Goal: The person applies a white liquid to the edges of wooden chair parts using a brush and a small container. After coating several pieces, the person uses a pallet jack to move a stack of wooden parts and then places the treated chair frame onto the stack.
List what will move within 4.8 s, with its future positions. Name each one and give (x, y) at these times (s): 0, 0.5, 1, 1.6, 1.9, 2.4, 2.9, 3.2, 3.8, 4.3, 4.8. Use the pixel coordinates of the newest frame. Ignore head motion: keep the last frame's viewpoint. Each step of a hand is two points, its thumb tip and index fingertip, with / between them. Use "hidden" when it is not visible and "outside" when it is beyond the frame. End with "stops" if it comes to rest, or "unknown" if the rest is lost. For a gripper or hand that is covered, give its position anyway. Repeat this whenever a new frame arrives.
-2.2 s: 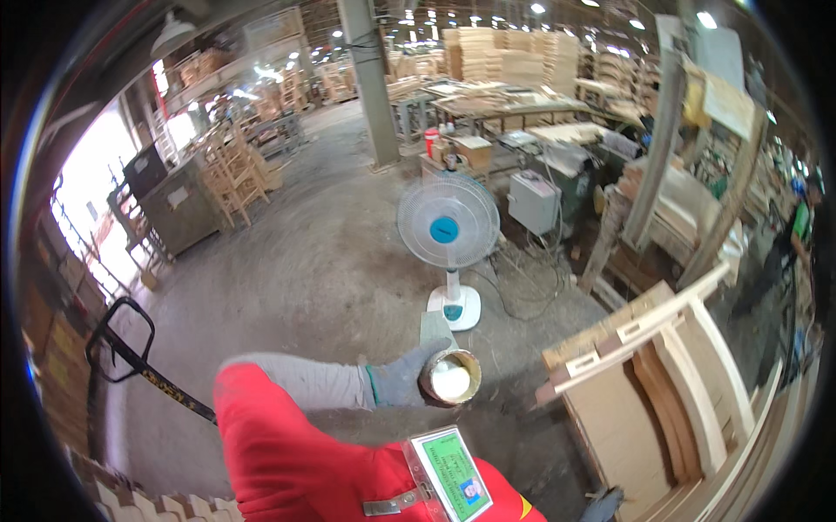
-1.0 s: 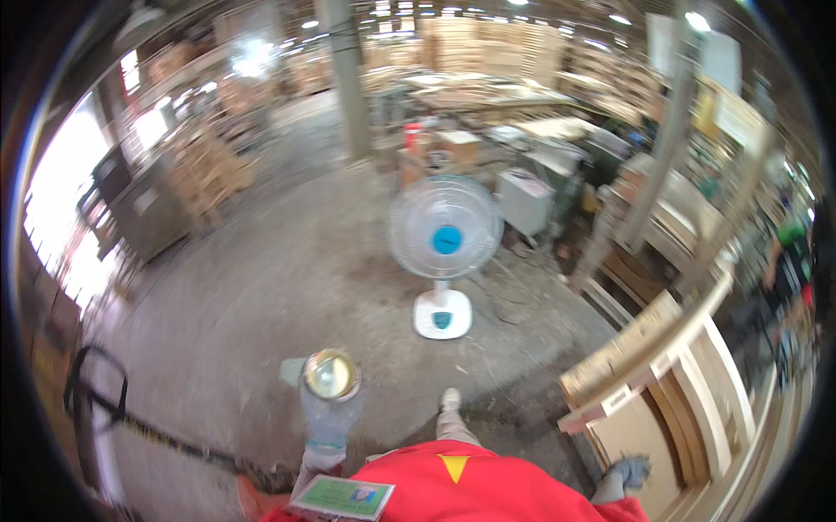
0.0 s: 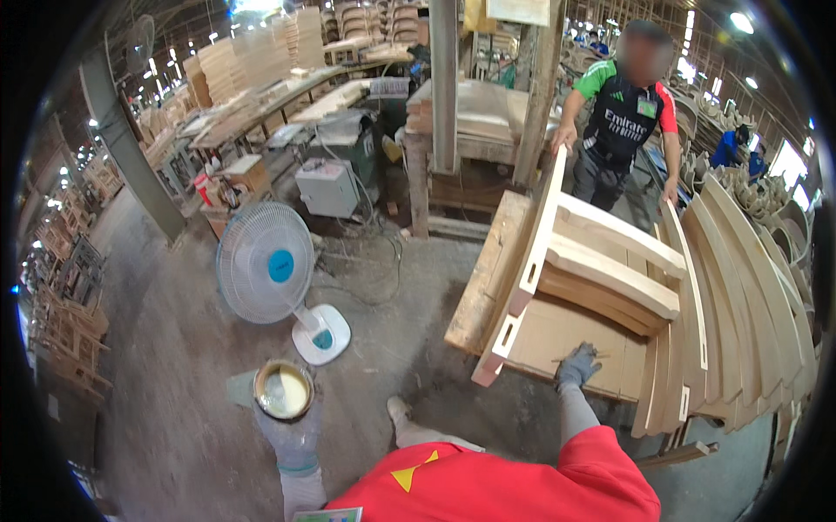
small white glue cup with flat green plate: (283, 390) (350, 369) (428, 391) (466, 374) (497, 331) (499, 363) (474, 373) (468, 368) (461, 362) (428, 399) (409, 426)
thin wooden glue brush: (579, 358) (602, 338) (724, 350) (684, 374) (687, 322) (619, 357) (567, 364) (565, 371) (578, 395) (544, 321) (526, 321)
H-shaped wooden chair frame: (614, 275) (614, 275) (614, 275) (612, 277) (622, 259) (610, 254) stops
left hand: (296, 396)/(272, 369) (304, 362)/(337, 338) (437, 395)/(425, 364) (476, 380)/(462, 348) (511, 346)/(497, 311) (446, 357)/(478, 331) (411, 385)/(439, 344) (407, 386)/(430, 348) (424, 381)/(427, 353) (421, 403)/(407, 382) (431, 430)/(390, 416)
right hand: (573, 353)/(585, 343) (601, 333)/(597, 326) (714, 348)/(718, 322) (675, 377)/(683, 356) (682, 330)/(685, 311) (613, 366)/(616, 348) (568, 370)/(566, 354) (574, 363)/(573, 356) (567, 400)/(566, 388) (540, 320)/(534, 318) (516, 326)/(512, 324)

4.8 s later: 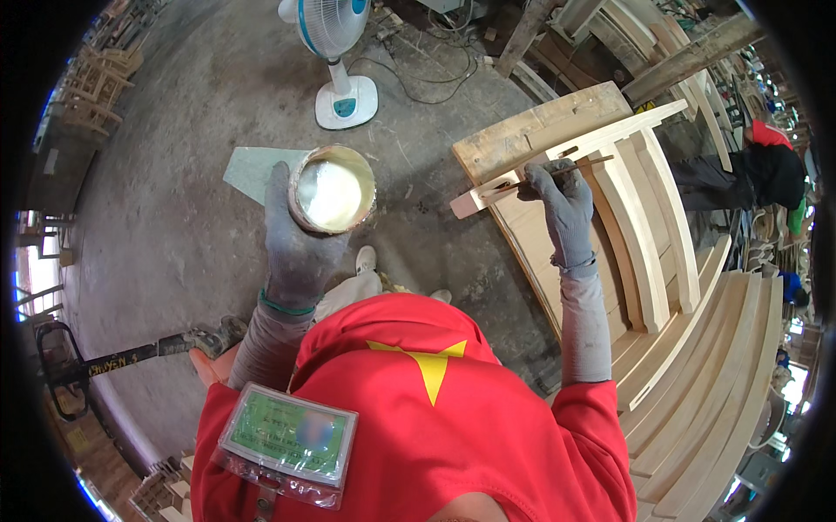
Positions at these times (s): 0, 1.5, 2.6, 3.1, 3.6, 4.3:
small white glue cup with flat green plate: (332, 191) (318, 190) (318, 169) (350, 119) (522, 221) (645, 405)
thin wooden glue brush: (551, 174) (526, 180) (532, 180) (570, 192) (604, 343) (627, 484)
left hand: (355, 213)/(315, 163) (345, 210)/(297, 162) (343, 192)/(298, 139) (305, 94)/(349, 80) (507, 145)/(545, 174) (662, 367)/(670, 367)
right hand: (537, 169)/(534, 167) (501, 189)/(504, 184) (506, 185)/(512, 177) (553, 193)/(557, 182) (603, 340)/(623, 324) (627, 487)/(637, 488)

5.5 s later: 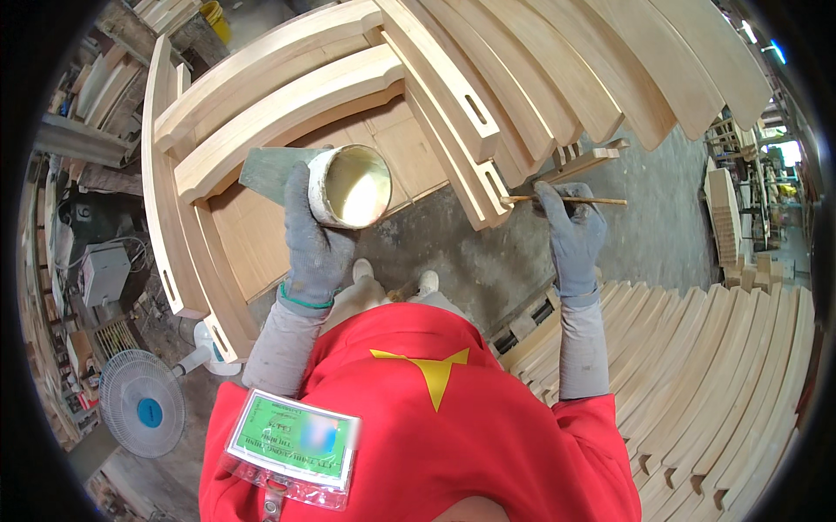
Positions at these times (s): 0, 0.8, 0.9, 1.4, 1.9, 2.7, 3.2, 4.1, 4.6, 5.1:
small white glue cup with flat green plate: (350, 187) (318, 186) (317, 186) (311, 193) (309, 196) (335, 204) (368, 218) (370, 184) (365, 155) (357, 168)
thin wooden glue brush: (564, 200) (550, 175) (547, 171) (545, 177) (528, 171) (539, 211) (567, 241) (525, 278) (477, 251) (506, 265)
left hand: (343, 203)/(305, 156) (337, 203)/(291, 162) (336, 204)/(289, 163) (298, 196)/(277, 169) (323, 210)/(276, 172) (303, 211)/(311, 172) (371, 233)/(340, 189) (361, 187)/(364, 157) (346, 141)/(358, 128) (329, 150)/(353, 144)
right hand: (545, 190)/(548, 194) (529, 168)/(533, 171) (525, 167)/(528, 168) (522, 186)/(521, 178) (504, 177)/(513, 177) (526, 213)/(526, 203) (551, 240)/(554, 230) (513, 293)/(514, 281) (468, 263)/(475, 239) (492, 272)/(501, 251)

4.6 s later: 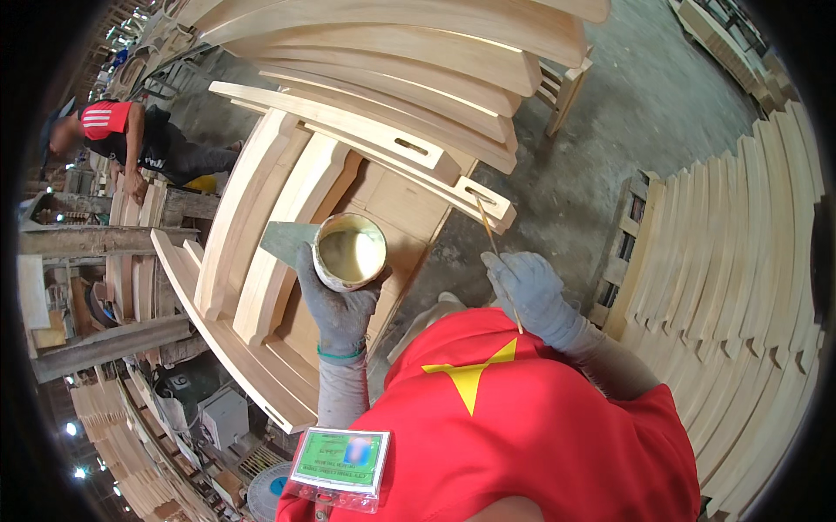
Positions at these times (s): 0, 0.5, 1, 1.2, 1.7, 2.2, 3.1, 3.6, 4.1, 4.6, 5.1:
small white glue cup with flat green plate: (349, 252) (351, 264) (381, 316) (398, 364) (394, 427) (345, 476) (370, 482) (390, 491) (400, 470) (391, 493) (414, 488)
thin wooden glue brush: (499, 264) (523, 270) (499, 269) (482, 274) (408, 277) (381, 251) (327, 376) (462, 520) (395, 475) (394, 436) (425, 462)
left hand: (323, 257)/(331, 232) (318, 268)/(337, 246) (344, 333)/(358, 294) (369, 381)/(372, 349) (374, 448)/(370, 419) (335, 496)/(324, 472) (381, 515)/(363, 493) outside/(364, 499) (372, 493)/(366, 460) outside/(364, 492) (401, 516)/(385, 489)
right hand: (498, 277)/(489, 256) (515, 282)/(508, 261) (499, 280)/(485, 273) (481, 281)/(463, 283) (415, 299)/(392, 291) (373, 269)/(362, 255) (346, 376)/(330, 375) (479, 520)/outside (411, 484)/(395, 494) (396, 448)/(388, 440) (432, 468)/(419, 466)

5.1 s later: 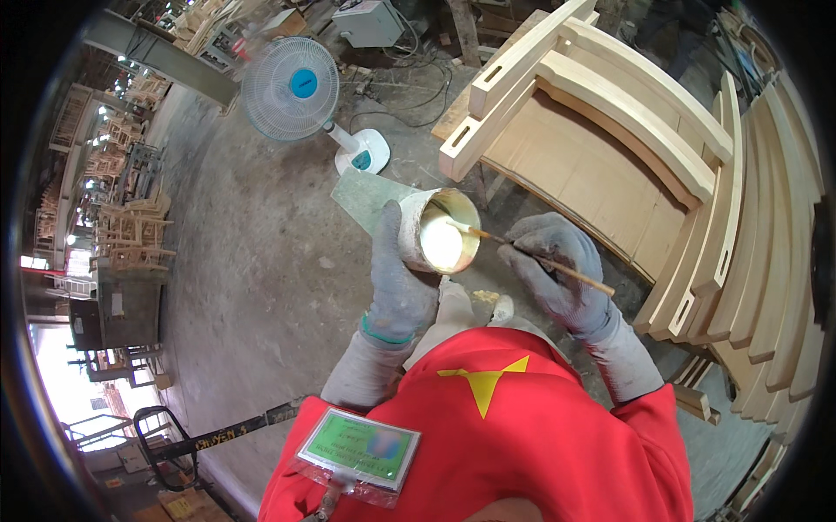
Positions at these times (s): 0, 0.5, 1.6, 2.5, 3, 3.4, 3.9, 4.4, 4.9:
small white glue cup with flat green plate: (439, 231) (425, 243) (401, 246) (379, 257) (378, 258) (372, 266) (367, 269) (372, 263) (373, 262)
thin wooden glue brush: (529, 256) (576, 281) (624, 225) stops
left hand: (387, 209)/(432, 192) (425, 246)/(417, 211) (362, 237)/(390, 211) (336, 256)/(364, 232) (338, 258)/(365, 232) (333, 264)/(355, 238) (325, 270)/(352, 241) (341, 260)/(358, 234) (335, 261)/(358, 235)
right hand: (511, 263)/(525, 249) (575, 304)/(575, 305) (618, 223)/(619, 210) stops

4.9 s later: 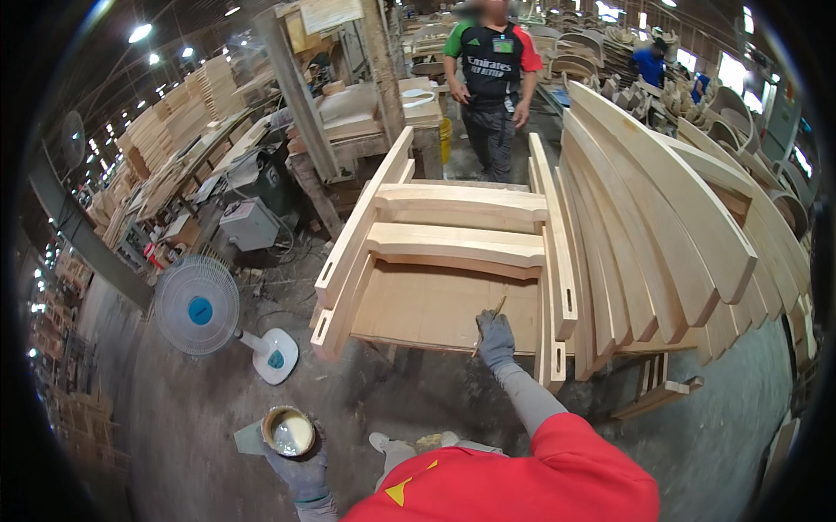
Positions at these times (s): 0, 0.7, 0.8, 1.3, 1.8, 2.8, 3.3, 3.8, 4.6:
small white glue cup with flat green plate: (289, 432) (289, 436) (291, 432) (296, 376) (304, 360) (549, 338) (688, 371) (725, 361) (717, 381)
thin wooden glue brush: (489, 326) (494, 329) (495, 330) (501, 399) (546, 411) (723, 431) (767, 371) (763, 323) (751, 335)
left hand: (261, 436)/(272, 415) (275, 436)/(281, 419) (281, 429)/(282, 414) (278, 369)/(292, 355) (329, 369)/(305, 339) (499, 314)/(550, 296) (676, 378)/(671, 326) (723, 390)/(713, 326) (719, 437)/(694, 391)
right hand: (482, 332)/(478, 317) (486, 327)/(483, 316) (486, 328)/(483, 317) (489, 418)/(486, 394) (522, 417)/(538, 394) (723, 434)/(729, 429) (751, 389)/(767, 367) (756, 332)/(764, 314) (750, 339)/(752, 326)

